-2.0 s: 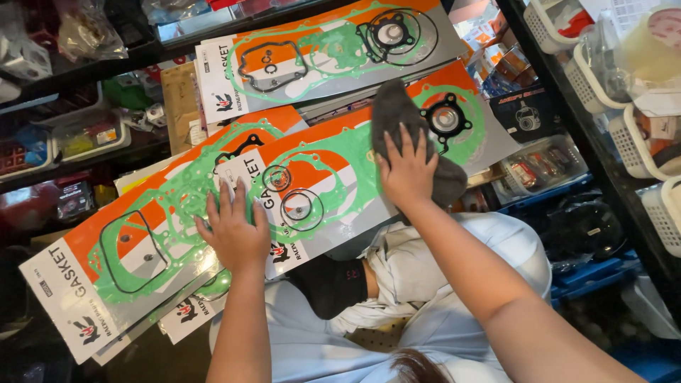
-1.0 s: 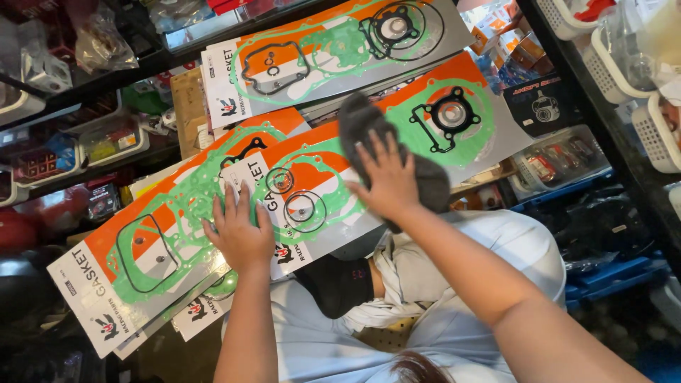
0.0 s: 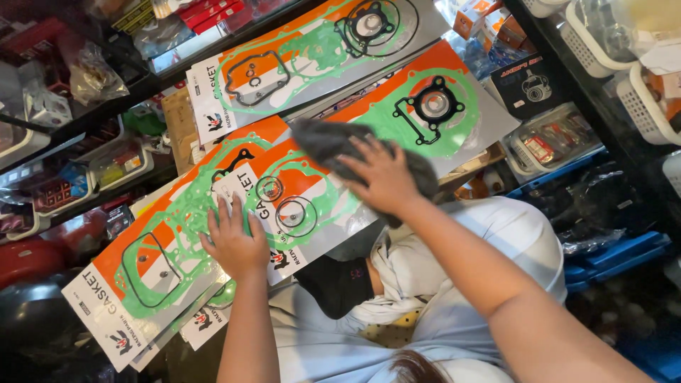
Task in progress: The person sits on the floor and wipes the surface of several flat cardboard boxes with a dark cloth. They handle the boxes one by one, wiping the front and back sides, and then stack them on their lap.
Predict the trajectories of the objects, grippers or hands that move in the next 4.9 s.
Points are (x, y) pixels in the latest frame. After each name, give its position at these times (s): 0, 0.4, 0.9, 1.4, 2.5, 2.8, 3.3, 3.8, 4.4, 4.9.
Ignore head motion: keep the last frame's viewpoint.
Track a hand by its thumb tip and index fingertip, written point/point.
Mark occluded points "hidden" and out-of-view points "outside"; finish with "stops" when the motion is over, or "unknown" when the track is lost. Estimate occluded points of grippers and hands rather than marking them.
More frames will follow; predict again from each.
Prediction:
dark gray cloth: (367, 165) (454, 106) (392, 153) (335, 190) (299, 210) (286, 208) (281, 207) (281, 208) (286, 205) (287, 205)
right hand: (348, 186)/(341, 161) (426, 108)/(438, 79) (365, 167)/(367, 140) (318, 197)/(321, 168) (297, 256)/(285, 203) (277, 244)/(262, 198) (283, 263)/(260, 211) (283, 275)/(261, 213) (281, 258)/(264, 211) (303, 248)/(276, 217)

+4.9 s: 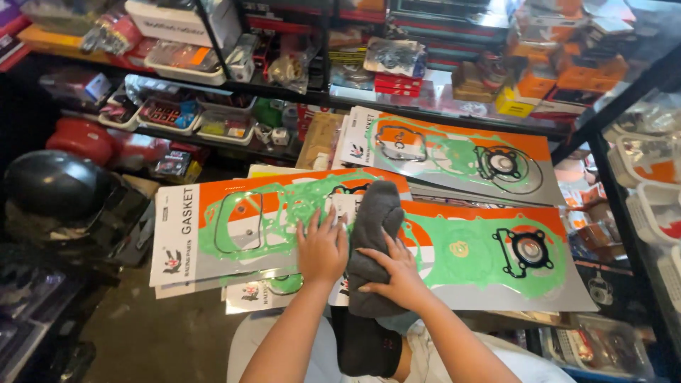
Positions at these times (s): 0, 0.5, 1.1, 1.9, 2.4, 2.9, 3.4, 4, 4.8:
dark gray cloth: (377, 247) (375, 246) (375, 251) (372, 225) (373, 218) (372, 211) (369, 213) (371, 220) (362, 257)
left hand: (343, 231)/(345, 216) (343, 231)/(343, 215) (350, 236)/(348, 216) (357, 230)/(349, 215) (364, 236)/(344, 211) (367, 249)/(338, 209) (368, 250)/(335, 210) (366, 246)/(330, 209) (365, 242)/(332, 210)
right hand: (364, 291)/(361, 251) (355, 282)/(361, 250) (343, 295)/(360, 245) (354, 239)/(364, 220) (356, 227)/(362, 210) (353, 209)/(364, 198) (345, 213)/(361, 193) (351, 248)/(357, 206) (342, 322)/(346, 253)

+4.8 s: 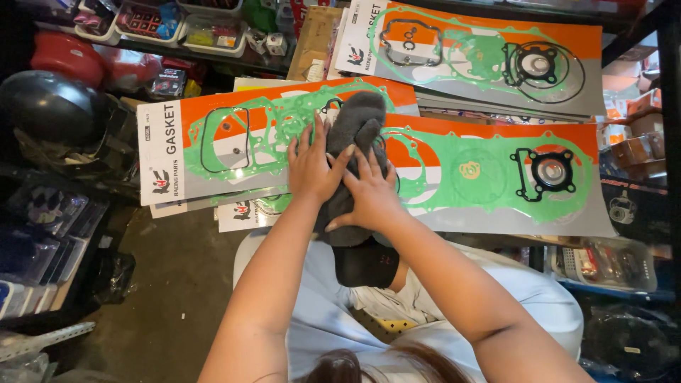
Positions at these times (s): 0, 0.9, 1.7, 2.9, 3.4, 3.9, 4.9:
dark gray cloth: (353, 165) (487, 165) (413, 155) (427, 144) stops
left hand: (353, 149)/(317, 114) (360, 153)/(345, 126) (360, 153)/(346, 125) (362, 150)/(379, 133) (361, 152)/(382, 136) (363, 152)/(382, 136) (370, 149)/(380, 137)
right hand: (333, 230)/(336, 162) (478, 211)/(500, 156) (379, 198)/(408, 144) (428, 168)/(434, 152) (422, 169)/(436, 151) stops

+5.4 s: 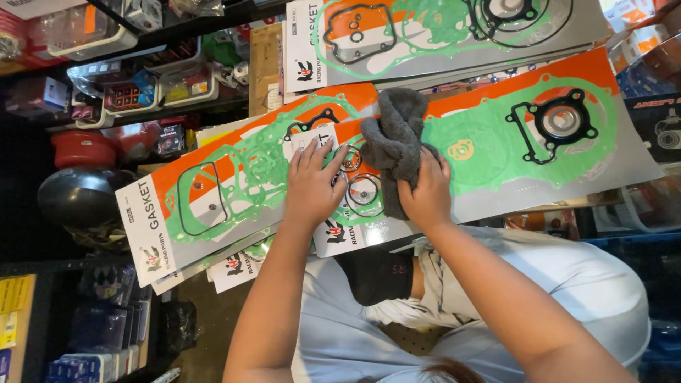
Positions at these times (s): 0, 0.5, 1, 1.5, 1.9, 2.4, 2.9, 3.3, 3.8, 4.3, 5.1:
left hand: (343, 178)/(347, 147) (345, 176)/(349, 147) (365, 168)/(354, 143) (355, 166)/(350, 144) (356, 167)/(348, 145) (357, 167)/(349, 146) (352, 165)/(349, 147) (346, 171)/(341, 142) (335, 165)/(336, 156) (337, 173)/(334, 156) (336, 172)/(330, 146)

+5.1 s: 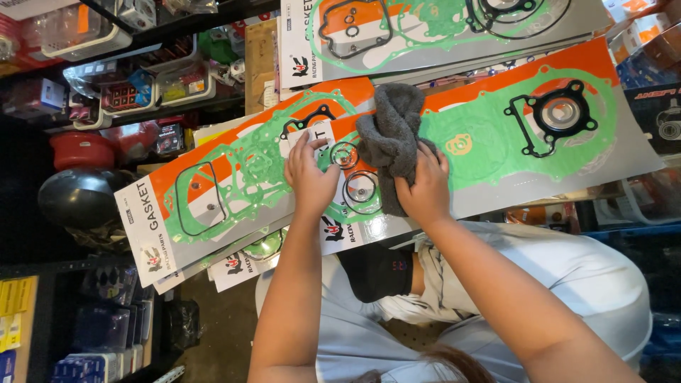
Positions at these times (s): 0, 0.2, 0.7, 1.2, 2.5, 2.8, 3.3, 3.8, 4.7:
left hand: (334, 169)/(327, 143) (336, 169)/(326, 143) (337, 170)/(331, 144) (352, 165)/(345, 148) (345, 169)/(343, 149) (343, 166)/(344, 144) (342, 164)/(342, 140) (344, 166)/(333, 151) (336, 168)/(336, 154)

